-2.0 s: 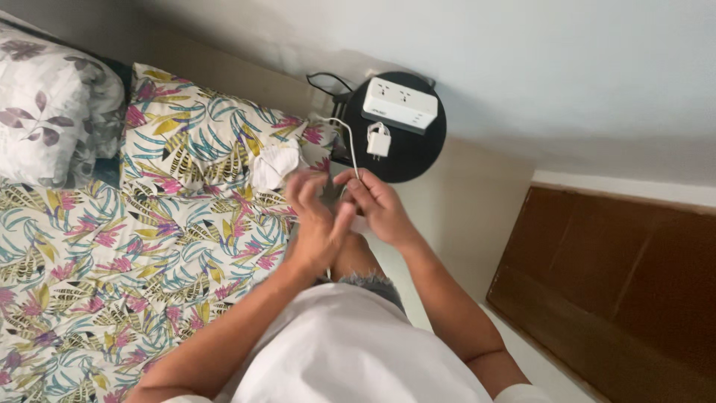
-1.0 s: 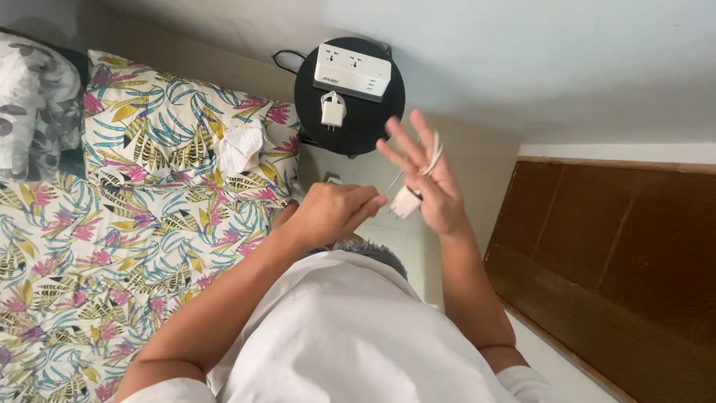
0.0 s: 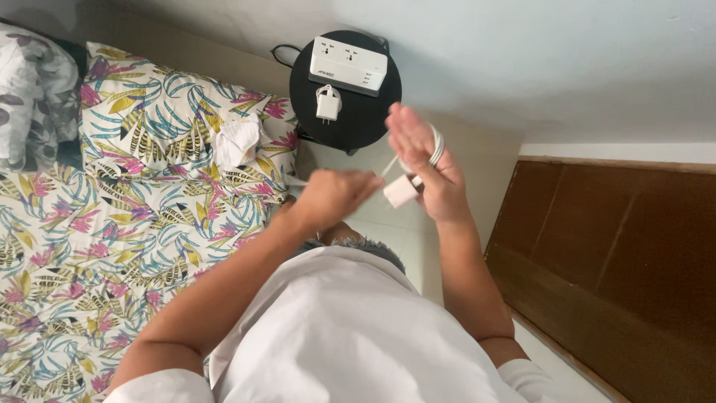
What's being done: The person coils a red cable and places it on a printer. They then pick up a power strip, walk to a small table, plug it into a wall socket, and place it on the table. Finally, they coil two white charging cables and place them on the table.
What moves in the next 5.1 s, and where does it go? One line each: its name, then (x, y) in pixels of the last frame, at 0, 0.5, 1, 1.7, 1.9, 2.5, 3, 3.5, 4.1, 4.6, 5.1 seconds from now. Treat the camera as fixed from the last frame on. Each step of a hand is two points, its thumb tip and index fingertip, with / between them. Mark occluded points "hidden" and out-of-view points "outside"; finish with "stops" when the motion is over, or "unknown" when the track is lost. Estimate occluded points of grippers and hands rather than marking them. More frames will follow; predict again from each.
white charger with cable: (407, 181) (390, 205) (386, 221) (375, 175) (381, 171) (381, 172) (393, 179) (381, 169) (379, 169) (397, 167) (382, 164)
left hand: (380, 186)/(366, 188) (364, 169)/(352, 174) (369, 184)/(360, 169) (363, 140)/(352, 148) (344, 144)/(343, 147) (355, 162)/(348, 152) (354, 180)/(367, 138) (345, 155)/(351, 154) (362, 162)/(353, 137) (339, 154)/(344, 149) (346, 171)/(350, 181)
right hand: (406, 157)/(397, 122) (377, 189)/(356, 184) (373, 184)/(366, 208) (386, 145)/(384, 165) (392, 142)/(390, 168) (389, 145)/(387, 164) (400, 148)/(411, 171) (391, 143)/(377, 131) (392, 142)/(376, 154) (412, 136)/(411, 164) (398, 137)/(376, 126)

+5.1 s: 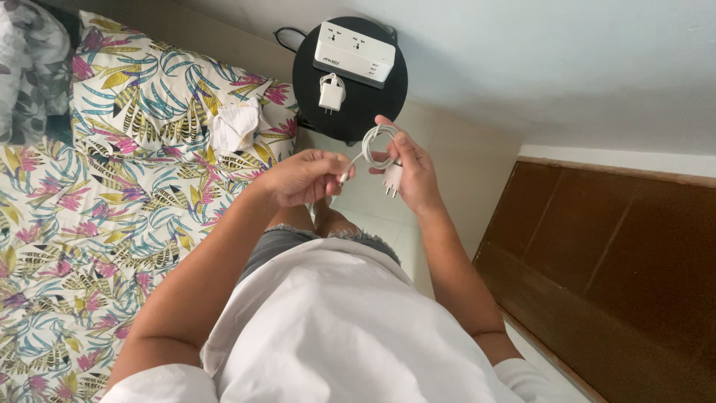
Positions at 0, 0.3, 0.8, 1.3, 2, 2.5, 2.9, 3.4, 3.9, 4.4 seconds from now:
white charger with cable: (385, 160) (374, 153) (372, 149) (379, 149) (360, 136) (361, 105) stops
left hand: (347, 165)/(351, 176) (353, 158)/(358, 165) (358, 142)/(356, 131) (362, 155)/(376, 133) (363, 149)/(358, 127) (357, 121)/(350, 104) (357, 132)/(353, 118) (278, 130)/(277, 118) (277, 132)/(264, 122) (231, 136)/(242, 134)
right hand: (403, 134)/(380, 120) (395, 132)/(375, 127) (390, 128)/(377, 147) (398, 117)/(383, 126) (378, 125)/(367, 114) (363, 104)/(366, 91) (359, 102)/(370, 89) (342, 90)/(358, 73) (246, 109)/(240, 104) (234, 146)/(222, 118)

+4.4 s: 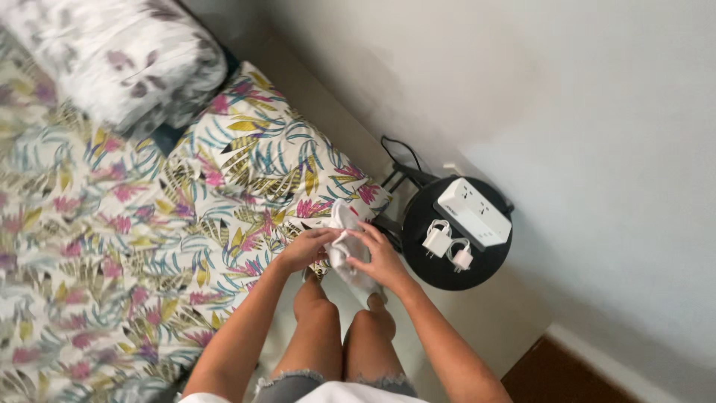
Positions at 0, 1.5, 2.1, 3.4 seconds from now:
white patterned cloth: (348, 244) outside outside outside
left hand: (333, 234)/(341, 234) outside outside outside
right hand: (346, 262)/(348, 231) outside outside outside

